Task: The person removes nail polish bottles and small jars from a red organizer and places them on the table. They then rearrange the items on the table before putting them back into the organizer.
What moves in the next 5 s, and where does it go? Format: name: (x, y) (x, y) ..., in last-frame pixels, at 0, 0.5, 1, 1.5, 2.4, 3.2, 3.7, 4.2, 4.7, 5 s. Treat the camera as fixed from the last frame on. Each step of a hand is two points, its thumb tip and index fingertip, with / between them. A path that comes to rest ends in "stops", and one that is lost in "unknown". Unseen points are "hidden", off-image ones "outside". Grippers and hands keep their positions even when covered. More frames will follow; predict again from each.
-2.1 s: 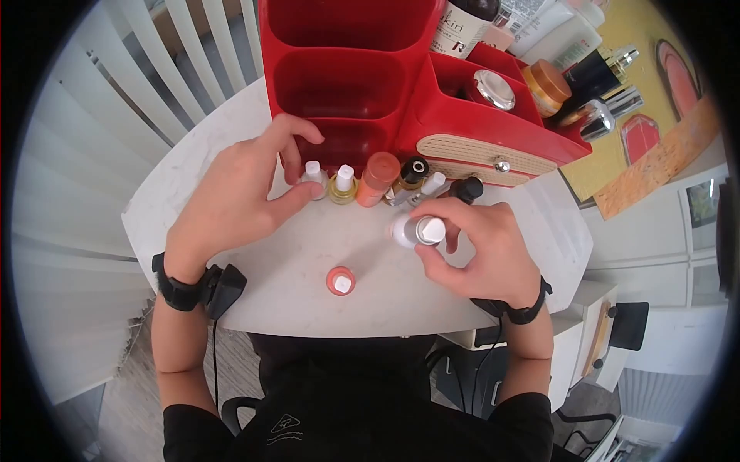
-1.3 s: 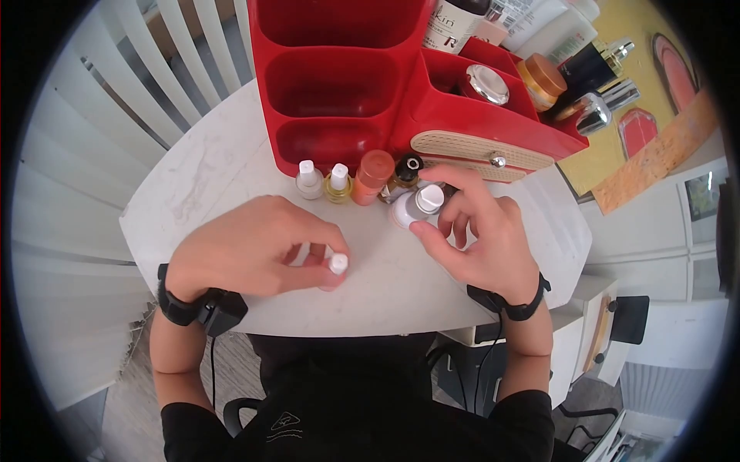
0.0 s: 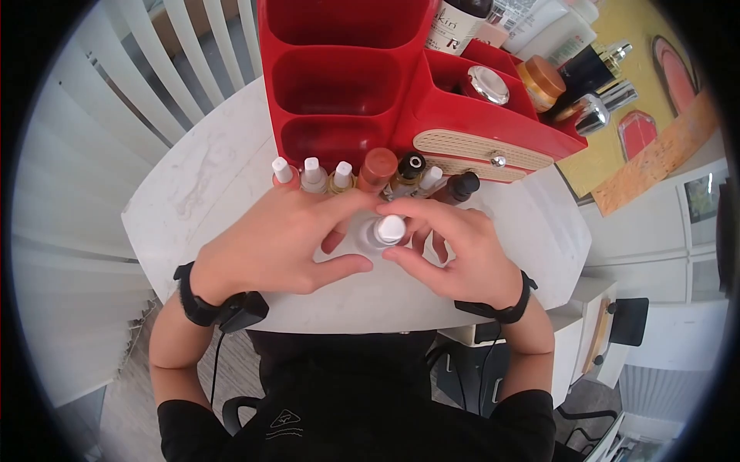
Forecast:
white pump bottle: (382, 231) (271, 201) (252, 154) (248, 158) stops
pale grey nail polish bottle: (313, 177) (313, 177) (313, 177) (313, 177) (313, 177) (313, 177) (313, 177) (311, 208) (314, 258) (313, 262)
yellow nail polish bottle: (342, 179) (342, 179) (342, 179) (342, 179) (338, 186) (343, 267) (342, 261) stops
amber oil bottle with black cap: (408, 172) (408, 172) (408, 172) (408, 172) (408, 172) (408, 172) (408, 172) (414, 183) (438, 210) (435, 235)
clear nail polish bottle: (425, 184) (425, 184) (425, 184) (425, 184) (421, 186) (412, 251) (405, 256) stops
dark brown bottle with black cap: (457, 189) (457, 189) (453, 192) (395, 255) (378, 264) stops
left hand: (350, 264)/(373, 215) (269, 223)/(269, 194) (255, 169)/(248, 153) (242, 162)/(240, 120) (330, 190)/(336, 167) (326, 282)/(343, 265) (295, 188)/(308, 162) (301, 217)/(305, 202) (301, 271)/(315, 250) (275, 250)/(300, 213)
right hand: (391, 254)/(386, 212) (453, 194)/(469, 169) (450, 209)/(462, 178) (402, 272)/(396, 240) (433, 196)/(435, 170) (422, 255)/(422, 245) (424, 259)/(411, 229) (418, 201)/(431, 171) (444, 224)/(452, 200) (443, 249)/(446, 228)

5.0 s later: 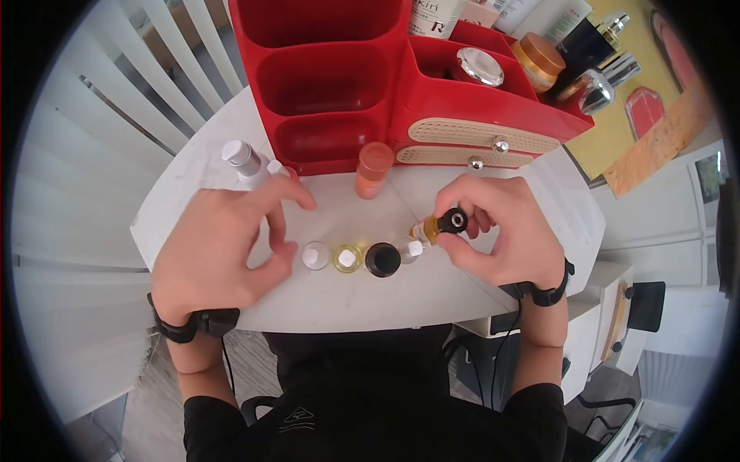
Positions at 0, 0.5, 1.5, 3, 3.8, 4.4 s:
white pump bottle: (246, 163) (246, 163) (246, 163) (329, 220) (333, 221) (332, 206)
coral nail polish bottle: (282, 173) (281, 182) (285, 240) stops
tall orange cosmetic bottle: (372, 169) (372, 169) (383, 191) (387, 221) stops
amber oil bottle with black cap: (438, 226) (430, 233) (430, 233) (430, 233) (441, 207) (382, 169)
left hand: (278, 251)/(300, 213) (274, 185)/(282, 164) (282, 249)/(292, 229) (318, 232)/(330, 200) (310, 238)/(326, 206) (322, 223)/(329, 193)
right hand: (449, 240)/(449, 218) (438, 217)/(434, 176) (401, 197)/(394, 174) (433, 217)/(425, 179) (440, 218)/(443, 193) (391, 182)/(386, 138)

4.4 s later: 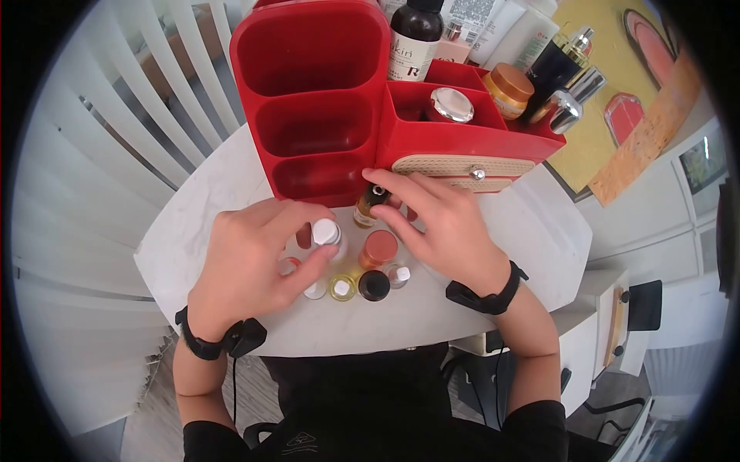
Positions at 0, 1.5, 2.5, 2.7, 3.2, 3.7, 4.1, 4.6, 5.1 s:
white pump bottle: (328, 238) (339, 202) stops
coral nail polish bottle: (288, 268) (288, 268) (297, 261) (305, 218) stops
pale grey nail polish bottle: (314, 289) (314, 289) (314, 289) (314, 289) (314, 289) (314, 289) (311, 282) (276, 232) (283, 215)
tall orange cosmetic bottle: (378, 249) (400, 207) (402, 201) stops
clear nail polish bottle: (399, 275) (399, 275) (399, 275) (399, 275) (404, 271) (421, 213) (422, 202) stops
dark brown bottle with black cap: (373, 284) (373, 284) (373, 284) (373, 284) (373, 284) (373, 284) (373, 284) (376, 282) (434, 238)
left hand: (320, 254)/(326, 227) (326, 216)/(323, 188) (286, 258)/(289, 253) (295, 222)/(300, 219) (305, 221)/(306, 203) (291, 297)/(309, 265) (300, 294)/(312, 272) (271, 244)/(275, 226) (271, 223)/(266, 190)
right hand: (380, 215)/(374, 176) (409, 218)/(403, 183) (433, 235)/(430, 208) (424, 277)/(413, 250) (417, 277)/(412, 265) (430, 222)/(429, 208) (432, 213)/(434, 189) (381, 299)/(369, 274) (443, 243)/(444, 226)

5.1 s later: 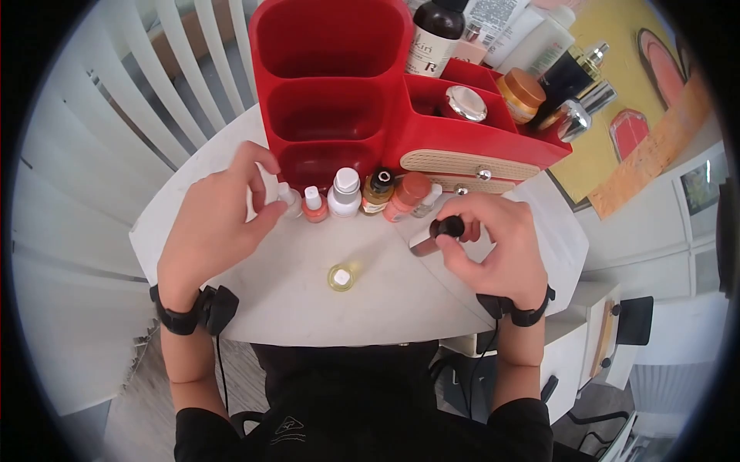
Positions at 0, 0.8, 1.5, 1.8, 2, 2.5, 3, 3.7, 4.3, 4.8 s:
white pump bottle: (345, 192) (345, 192) (345, 192) (345, 192) (345, 192) (344, 191) (343, 215) (341, 287) stops
yellow nail polish bottle: (341, 277) (316, 253) (304, 221) (306, 223) (306, 223) (306, 223) (306, 223) (306, 223) (306, 223) (306, 240)
tall orange cosmetic bottle: (407, 196) (407, 196) (407, 196) (407, 196) (407, 196) (407, 196) (407, 197) (422, 241) (411, 275) (408, 276)
dark brown bottle with black cap: (438, 234) (452, 204) (451, 205) (452, 206) (454, 208) (383, 284) (377, 287) stops
left hand: (274, 207)/(271, 173) (302, 260)/(311, 247) (295, 222)/(299, 210) (290, 217)/(290, 201) (300, 202)/(298, 180) (338, 208)/(340, 169) (329, 229)/(331, 198) (328, 304)/(338, 276) (282, 230)/(298, 201) (288, 242)/(296, 227)
right hand: (446, 240)/(449, 222) (458, 209)/(465, 183) (455, 214)/(463, 185) (453, 222)/(462, 192) (451, 221)/(464, 196) (388, 294)/(387, 270) (403, 236)/(416, 188) (428, 250)/(433, 216) (412, 288)/(407, 263) (437, 218)/(439, 186)

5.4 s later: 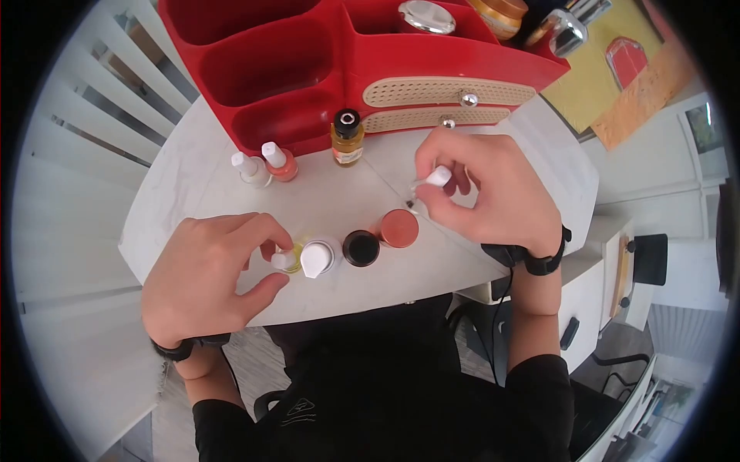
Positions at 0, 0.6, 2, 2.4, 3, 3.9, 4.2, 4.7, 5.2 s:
coral nail polish bottle: (280, 163) (280, 163) (280, 163) (280, 163) (280, 163) (280, 163) (295, 223) (293, 206) (312, 155)
pale grey nail polish bottle: (251, 170) (251, 170) (251, 170) (250, 167) (308, 192) (323, 212) stops
amber oil bottle with black cap: (347, 137) (347, 137) (393, 164) (393, 192) (391, 194) (391, 194) (386, 185) (348, 137) (344, 132)
clear nail polish bottle: (428, 187) (421, 210) stops
left hand: (271, 276)/(275, 250) (251, 173)/(258, 134) (265, 233)/(287, 206) (246, 183)/(241, 154) (299, 203)/(303, 181) (270, 238)/(293, 197) (274, 240)/(291, 214) (275, 208)/(281, 193) (296, 158)/(302, 142)
right hand: (427, 190)/(432, 176) (428, 222)/(415, 206) (414, 167)/(400, 133) (421, 198)/(408, 166) (442, 196)/(403, 167) (430, 198)/(393, 169) (416, 188)/(396, 160) (371, 142)/(352, 108) (390, 140)/(366, 106)

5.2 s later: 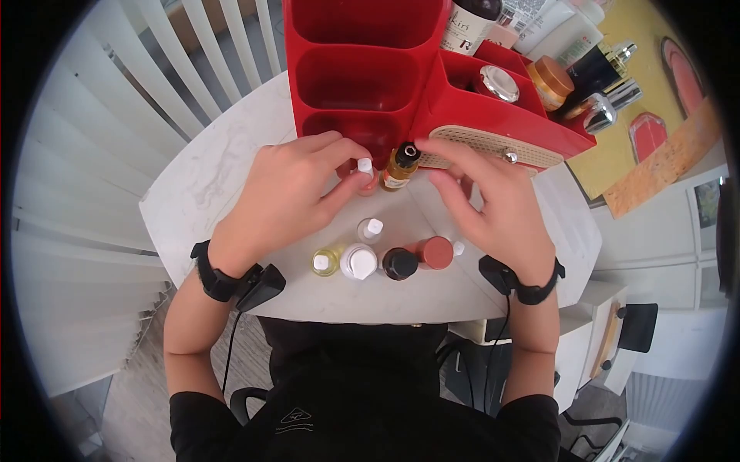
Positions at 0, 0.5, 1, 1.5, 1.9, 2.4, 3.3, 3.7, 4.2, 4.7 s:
pale grey nail polish bottle: (370, 230) (370, 230) (370, 230) (343, 197) (342, 173) stops
yellow nail polish bottle: (324, 262) (324, 262) (324, 262) (324, 262) (324, 262) (324, 262) (319, 257) (313, 173) stops
tall orange cosmetic bottle: (431, 253) (431, 253) (431, 253) (431, 253) (431, 253) (453, 212) (455, 170) stops
clear nail polish bottle: (457, 248) (452, 249) (435, 193) (422, 178) stops
dark brown bottle with black cap: (399, 263) (399, 263) (399, 263) (399, 263) (399, 263) (399, 263) (399, 263) (400, 261) (453, 214) (442, 197)
left hand: (351, 177)/(360, 165) (350, 183)/(360, 162) (357, 240)/(380, 221) (333, 198)/(342, 184) (332, 173)/(342, 157) (311, 189)/(323, 167) (303, 250)/(311, 236) (298, 172)/(301, 161) (309, 162)/(311, 150) (308, 168)/(310, 149)
right hand: (438, 183)/(427, 149) (459, 260)/(440, 237) (448, 202)/(443, 188) (433, 179)/(430, 160) (444, 248)/(442, 211) (453, 227)/(461, 201) (465, 194)/(483, 160) (407, 280)/(400, 248) (459, 225)/(460, 200) (454, 209)/(457, 182)

